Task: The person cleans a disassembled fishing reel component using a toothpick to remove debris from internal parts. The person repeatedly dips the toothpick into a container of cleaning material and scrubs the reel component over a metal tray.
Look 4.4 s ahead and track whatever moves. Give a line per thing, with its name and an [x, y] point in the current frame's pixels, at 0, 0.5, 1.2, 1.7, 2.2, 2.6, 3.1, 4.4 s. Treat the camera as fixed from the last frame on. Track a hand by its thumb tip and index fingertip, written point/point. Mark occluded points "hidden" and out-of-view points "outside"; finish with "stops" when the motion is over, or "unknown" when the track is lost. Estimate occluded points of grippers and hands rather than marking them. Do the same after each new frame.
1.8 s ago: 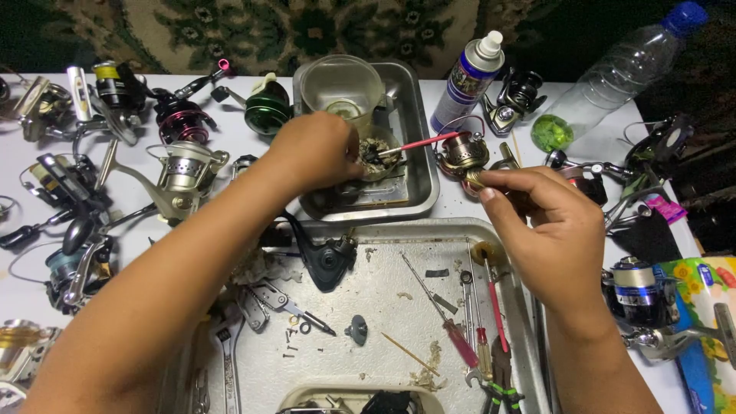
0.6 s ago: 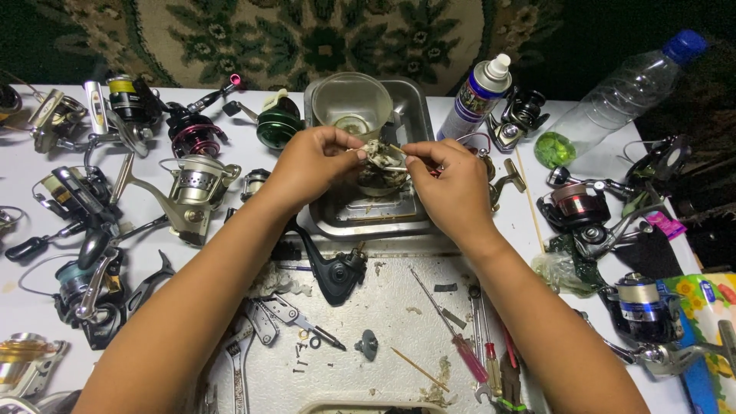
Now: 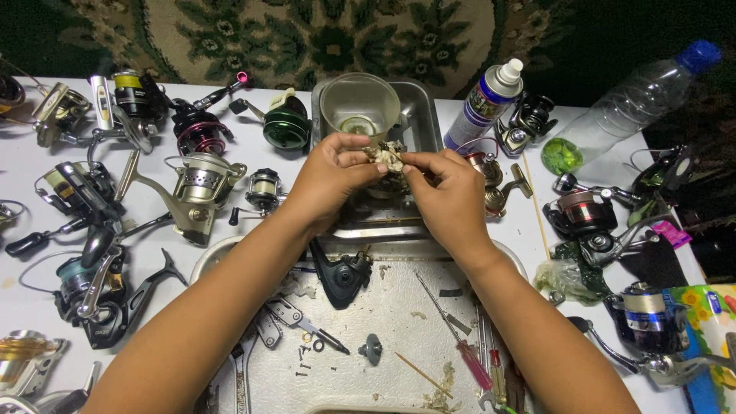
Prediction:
wooden toothpick: [397, 154] [390, 156] [385, 166] [421, 151] [431, 148] stops
thin metal shaft: hidden hidden hidden [353, 141] [365, 169] [360, 168] [359, 165] [342, 118]
wad of dirty tissue scraps: [388, 158] [387, 151] [385, 146] [376, 147] [384, 174] stops
left hand: [387, 169]/[370, 143] [386, 166]/[351, 121] [371, 152]/[336, 117] [362, 154]/[325, 107] [368, 182]/[363, 120] [361, 184]/[366, 135] [334, 164]/[335, 159] [323, 122]/[317, 98]
right hand: [410, 169]/[404, 156] [401, 172]/[397, 157] [397, 186]/[389, 179] [436, 172]/[433, 158] [448, 163]/[443, 154] stops

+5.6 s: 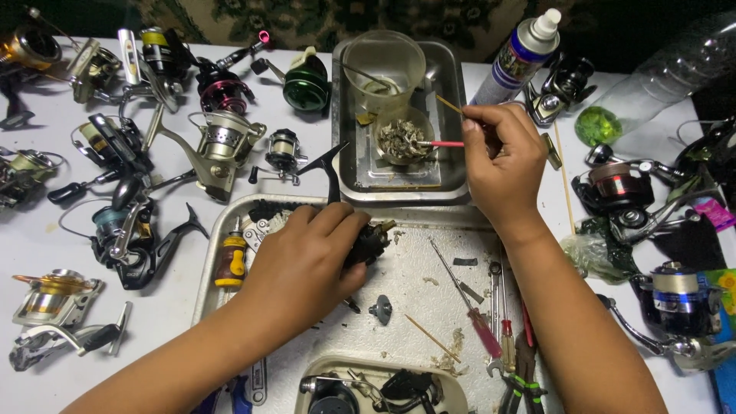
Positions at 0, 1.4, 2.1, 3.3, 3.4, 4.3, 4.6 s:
wooden toothpick: [450, 105] [416, 166] [415, 173] [418, 170] stops
black reel body: [359, 239] [381, 168] stops
left hand: [358, 269]/[359, 220] [381, 192]/[391, 146] stops
right hand: [471, 120]/[464, 112] [438, 166]/[435, 163] [439, 171]/[435, 171] [442, 168]/[436, 170] [438, 171]/[435, 172] [442, 169]/[438, 173] [442, 165]/[439, 163]

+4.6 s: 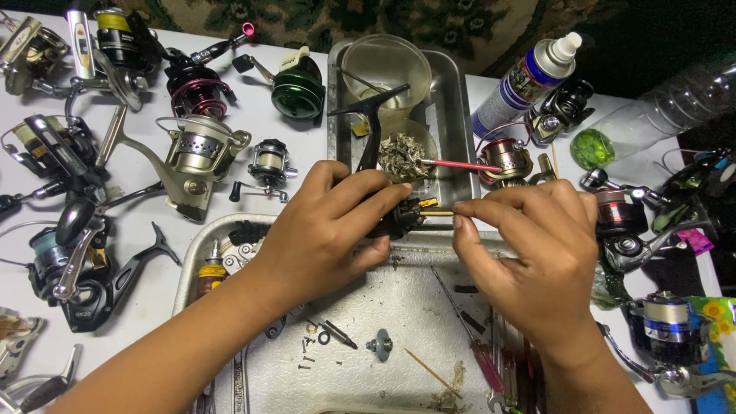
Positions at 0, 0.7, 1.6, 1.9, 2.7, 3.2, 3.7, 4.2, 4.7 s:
wooden toothpick: [437, 213] [437, 216] [453, 211] [452, 216] [460, 209] [453, 213] [445, 220] [436, 223] [434, 224]
black reel body: [392, 212] [391, 212] [391, 205] [390, 204] [376, 198] [400, 229] [399, 237] [399, 243] [401, 243]
left hand: [386, 228]/[404, 188] [386, 229]/[402, 187] [389, 226]/[401, 178] [384, 228]/[398, 176] [381, 227]/[388, 171] [380, 268]/[428, 200] [374, 271]/[434, 200] [372, 273]/[437, 205] [373, 276]/[435, 212]
right hand: [463, 211]/[460, 208] [462, 215]/[459, 216] [478, 214]/[478, 214] [481, 223]/[483, 220] [484, 215]/[481, 214] [474, 219]/[472, 214] [472, 222]/[462, 213] [464, 222]/[455, 214] [460, 223]/[452, 217]

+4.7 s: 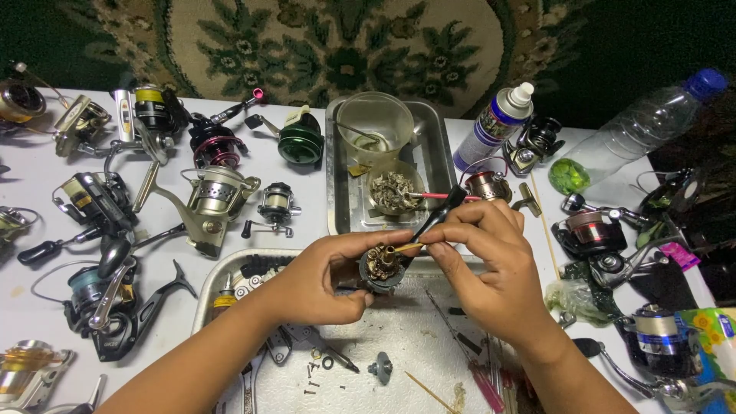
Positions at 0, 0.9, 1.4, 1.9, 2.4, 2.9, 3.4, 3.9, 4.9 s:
wooden toothpick: [409, 246] [424, 234] [419, 231] [420, 233] [418, 231] [408, 234] [412, 232] [417, 233] [411, 196]
black reel body: [383, 265] [380, 240] [387, 244] [386, 241] [382, 237] [379, 232] [377, 231] [364, 214] [338, 200]
left hand: [360, 295]/[411, 236] [375, 276]/[396, 207] [381, 282]/[395, 206] [382, 276]/[390, 204] [380, 270]/[384, 199] [379, 264]/[381, 196] [377, 261]/[376, 196] [370, 248]/[364, 186] [352, 226]/[324, 170]
right hand: [431, 243]/[424, 239] [446, 237]/[442, 228] [443, 234]/[438, 225] [444, 235]/[438, 228] [442, 234]/[437, 225] [431, 243]/[426, 227] [435, 241]/[433, 226] [442, 246]/[433, 234] [423, 213]/[414, 207]

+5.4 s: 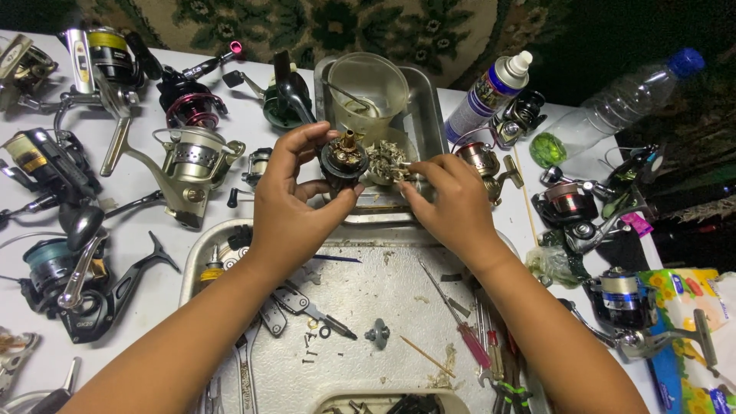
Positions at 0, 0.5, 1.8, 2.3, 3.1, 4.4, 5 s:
wooden toothpick: [403, 167] [396, 166] [397, 170] [402, 166] [397, 170] [443, 141] [428, 207]
black reel body: [343, 160] [342, 162] [341, 164] [340, 163] [339, 163] [347, 175] [379, 213]
left hand: [358, 188]/[329, 130] [356, 189]/[329, 132] [356, 189]/[331, 133] [357, 191]/[330, 133] [355, 190]/[330, 133] [354, 209]/[341, 139] [375, 235]/[368, 196]
right hand: [404, 185]/[410, 170] [399, 172]/[402, 165] [393, 180]/[407, 170] [401, 183]/[410, 162] [400, 188]/[405, 170] [479, 168]/[454, 144] [455, 206]/[444, 197]

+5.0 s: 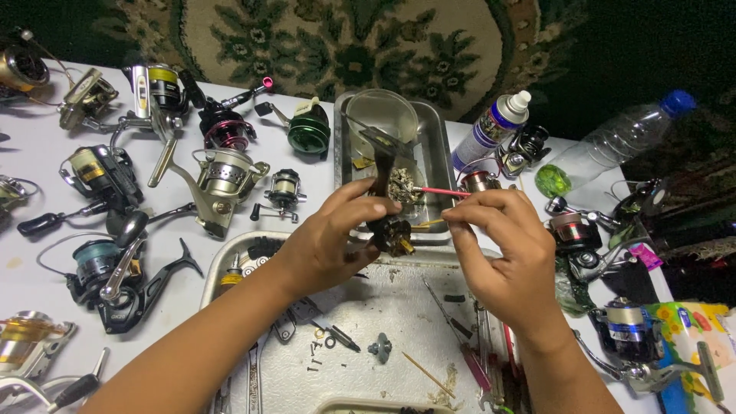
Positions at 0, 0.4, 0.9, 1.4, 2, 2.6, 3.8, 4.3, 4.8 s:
wooden toothpick: [431, 223] [426, 238] [421, 222] [425, 213] [403, 219] [398, 225] [399, 222] [396, 224] [414, 218]
black reel body: [389, 228] [393, 234] [380, 210] [383, 218] [381, 230] [379, 231] [383, 222] stops
left hand: [384, 249]/[379, 211] [386, 247]/[378, 225] [383, 247]/[387, 188] [369, 243]/[384, 161] [365, 238]/[389, 171] [379, 233]/[389, 170] [369, 231]/[375, 167] [375, 228]/[373, 165] [381, 221]/[370, 162]
right hand: [455, 223]/[445, 214] [454, 235]/[446, 230] [445, 230]/[444, 220] [450, 219]/[444, 209] [428, 223]/[425, 218] [423, 222]/[415, 222] [420, 223]/[415, 221] [415, 228]/[409, 223] [431, 225]/[426, 220]

